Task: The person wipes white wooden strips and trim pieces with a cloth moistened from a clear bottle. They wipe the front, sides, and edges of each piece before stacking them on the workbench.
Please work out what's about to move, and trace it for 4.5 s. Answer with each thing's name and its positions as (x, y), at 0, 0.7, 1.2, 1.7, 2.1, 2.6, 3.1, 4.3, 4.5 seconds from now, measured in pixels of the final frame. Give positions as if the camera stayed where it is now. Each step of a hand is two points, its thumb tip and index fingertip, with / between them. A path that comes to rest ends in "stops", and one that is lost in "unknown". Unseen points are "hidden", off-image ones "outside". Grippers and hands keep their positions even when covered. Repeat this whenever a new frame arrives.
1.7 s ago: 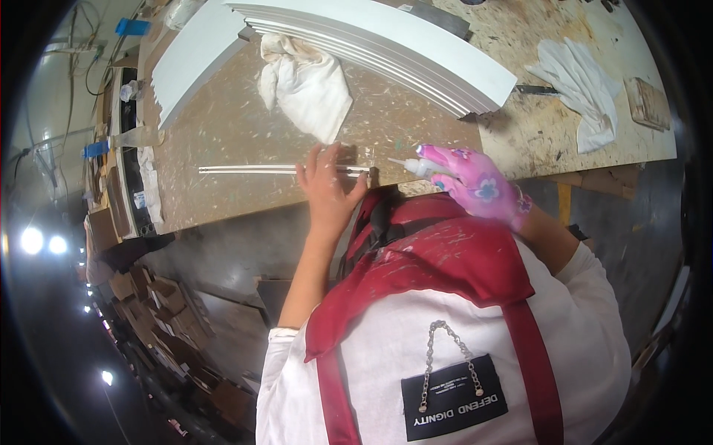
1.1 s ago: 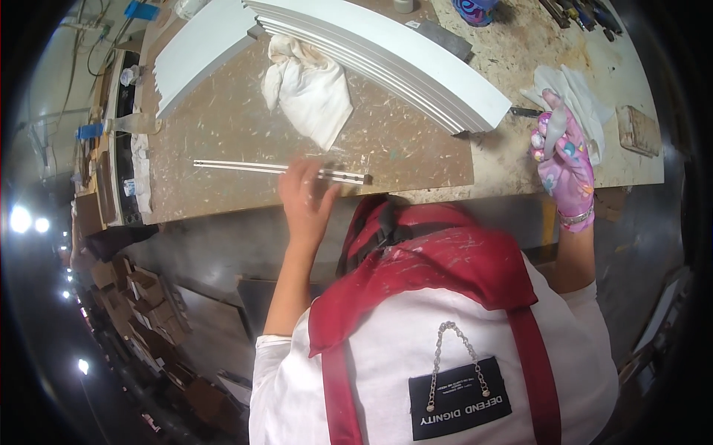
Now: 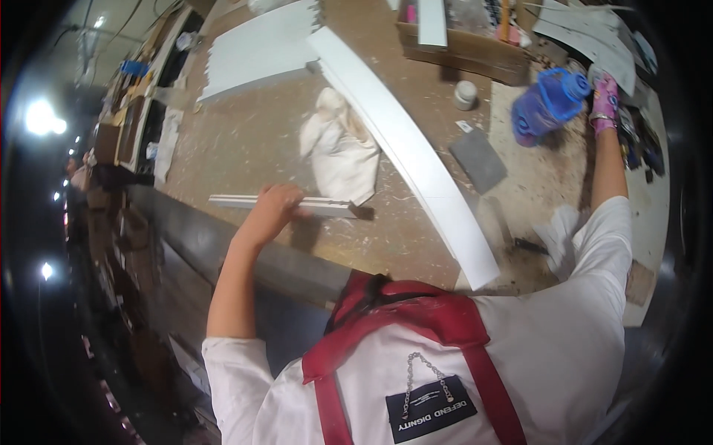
grooved white trim piece: (290, 204) (289, 197) (274, 221) (240, 231) (199, 259) (195, 252) (217, 237) (224, 136) (239, 114)
left hand: (306, 208)/(303, 197) (310, 202)/(317, 184) (297, 214)/(295, 186) (223, 217)/(218, 188) (151, 219)/(171, 194) (144, 209)/(166, 192) (156, 197)/(185, 182) (212, 151)/(212, 146) (225, 126)/(227, 119)
right hand: (606, 80)/(610, 73) (606, 88)/(613, 77) (614, 282)/(601, 267) (252, 249)/(251, 248) (210, 263)/(220, 265) (208, 259)/(219, 262) (215, 251)/(226, 253) (327, 201)/(330, 189) (324, 217)/(327, 204)

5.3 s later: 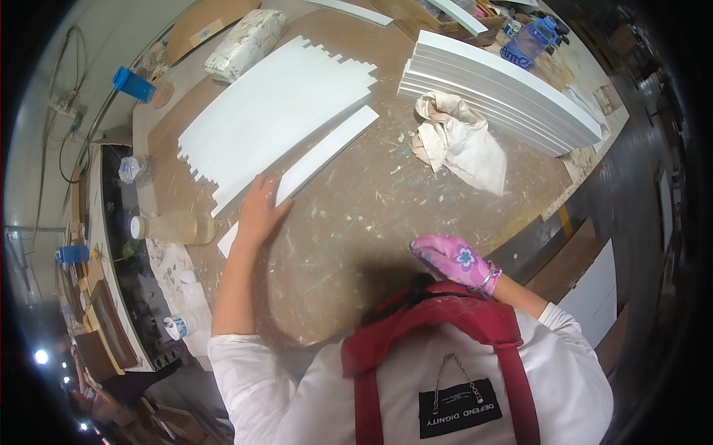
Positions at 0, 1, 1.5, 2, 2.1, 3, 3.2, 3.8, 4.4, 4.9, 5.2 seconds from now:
grooved white trim piece: (292, 178) (298, 164) (302, 160) (295, 154) (292, 144) stops
stained white cloth: (459, 141) (452, 135) (455, 132) (446, 130) (448, 129) (582, 194) (595, 195) (411, 216) (503, 178) (436, 211) (422, 213)
white wooden strip: (519, 76) (519, 76) (519, 76) (519, 76) (519, 76) (517, 83) (530, 86) (443, 211) (432, 214) (424, 221) (421, 222)
left hand: (288, 202)/(278, 178) (298, 182)/(292, 163) (298, 175)/(291, 165) (297, 162)/(273, 142) (293, 163)/(267, 143) (432, 72)/(436, 40) (445, 81)/(448, 49) (367, 263)/(353, 244) (364, 265)/(353, 241) (337, 271)/(318, 244) (340, 269)/(309, 239)
right hand: (425, 257)/(418, 249) (479, 162)/(477, 135) (460, 153)/(462, 124) (451, 155)/(460, 122) (445, 152)/(455, 118) (601, 195)/(592, 179) (607, 210)/(610, 195) (414, 243)/(400, 226) (490, 202)/(491, 187) (411, 241)/(407, 230) (408, 242)/(397, 237)

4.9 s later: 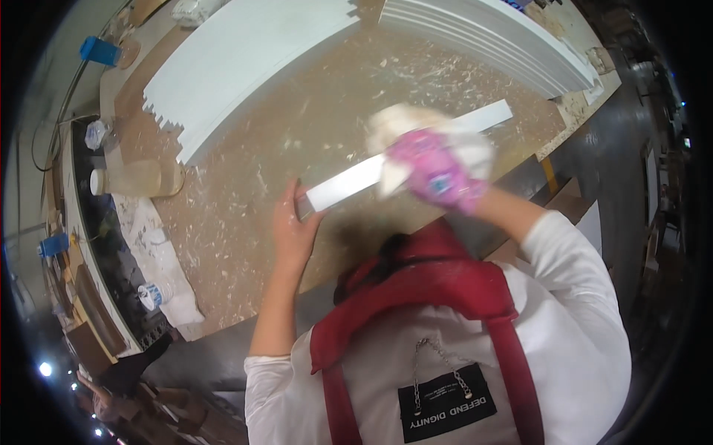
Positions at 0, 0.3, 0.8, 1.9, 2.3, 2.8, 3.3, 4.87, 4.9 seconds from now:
stained white cloth: (426, 142) (409, 142) (492, 123) (538, 121) (530, 121) (442, 108) (497, 89) (513, 95) (512, 94)
white wooden strip: (412, 152) (408, 153) (410, 148) (411, 146) (422, 142) (404, 145) (407, 138) (376, 148) (373, 149)
left hand: (317, 212)/(294, 181) (320, 209)/(284, 176) (311, 214)/(281, 181) (310, 212)/(300, 191) (312, 209)/(307, 195) (306, 197)/(321, 205) (310, 204)/(316, 211) (285, 214)/(274, 200) (287, 214)/(276, 197)
right hand: (398, 174)/(394, 162) (396, 173)/(384, 168) (472, 143)/(466, 126) (526, 132)/(523, 118) (539, 122)/(530, 98) (411, 136)/(405, 126) (465, 92)/(470, 81) (496, 95)/(494, 83) (501, 100)/(499, 86)

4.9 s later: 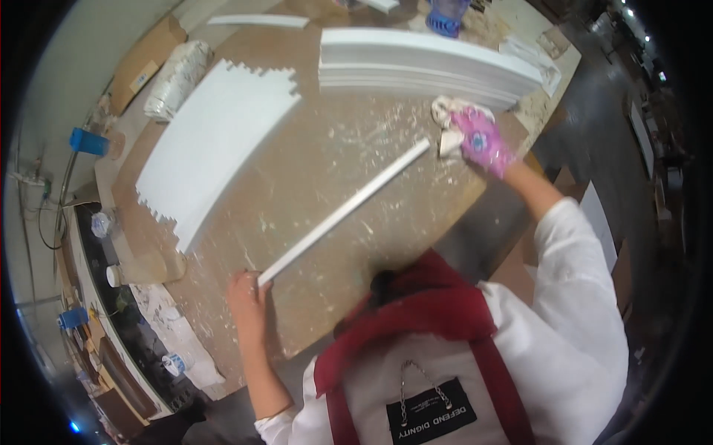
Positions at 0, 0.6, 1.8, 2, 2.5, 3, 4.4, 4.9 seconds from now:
stained white cloth: (461, 125) (460, 130) (384, 219) (494, 143) (393, 214) (334, 239) (318, 216) (391, 177)
white wooden strip: (343, 211) (244, 173) (236, 171) stops
white wooden strip: (438, 43) (438, 43) (411, 194) (403, 197) (397, 208) (381, 216) (387, 207) (380, 214)
left hand: (277, 284)/(265, 270) (224, 215)/(215, 203) (324, 270)/(309, 251) (325, 270)/(310, 250) (317, 272)/(288, 244) (325, 267)/(287, 236) (345, 271)/(338, 252) (307, 265)/(312, 253)
right hand: (451, 134)/(447, 120) (453, 145)/(446, 123) (371, 243)/(364, 237) (473, 151)/(473, 136) (372, 243)/(363, 229) (335, 271)/(323, 267) (318, 219)/(305, 202) (384, 174)/(370, 156)

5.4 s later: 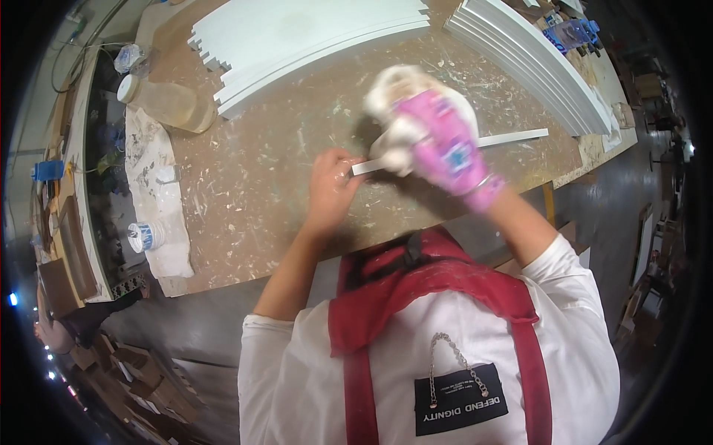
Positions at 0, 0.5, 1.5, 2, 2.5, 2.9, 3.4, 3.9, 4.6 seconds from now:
stained white cloth: (418, 113) (427, 148) (552, 137) (508, 126) (553, 145) (521, 147) (422, 142) (505, 131) (514, 139)
white wooden strip: (452, 149) (453, 147) (449, 150) (432, 158) (452, 148) (437, 155) (435, 152) (436, 152) (442, 151)
left hand: (357, 173)/(358, 157) (357, 177)/(355, 166) (356, 175)/(346, 168) (348, 180)/(346, 179) (339, 174)/(339, 173) (339, 195)/(329, 153) (338, 188)/(315, 146) (328, 193)/(304, 151) (148, 127)/(134, 126)
right hand: (392, 160)/(381, 136) (402, 171)/(414, 152) (530, 126)/(534, 116) (486, 133)/(495, 122) (540, 142)/(539, 134) (528, 150)/(523, 130) (415, 176)/(405, 159) (483, 144)/(488, 132) (522, 145)/(532, 118)

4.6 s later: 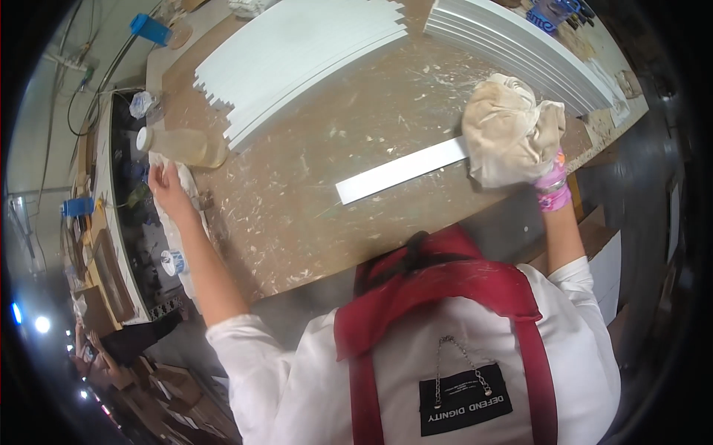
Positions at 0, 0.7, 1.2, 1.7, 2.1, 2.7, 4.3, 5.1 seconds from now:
stained white cloth: (511, 131) (441, 149) (449, 159) (441, 165) (391, 148) (542, 156) (405, 171) (456, 155)
white wooden strip: (435, 157) (435, 157) (435, 157) (435, 157) (435, 157) (435, 157) (457, 159) (446, 163)
clear bottle with white cap: (184, 146) (277, 137) (358, 135) (352, 149) (241, 152) (180, 155) stops
left hand: (171, 165)/(159, 164) (284, 146)/(260, 111) (354, 141)/(399, 119) (354, 162)/(392, 131) (266, 155)/(236, 124) (183, 165)/(151, 173) (352, 204)/(344, 189) (349, 206)/(340, 197)
right hand: (521, 136)/(526, 107) (442, 157)/(436, 135) (474, 156)/(453, 137) (467, 152)/(437, 140) (425, 137)/(399, 125) (558, 171)/(559, 149) (396, 189)/(389, 167) (435, 175)/(424, 161)

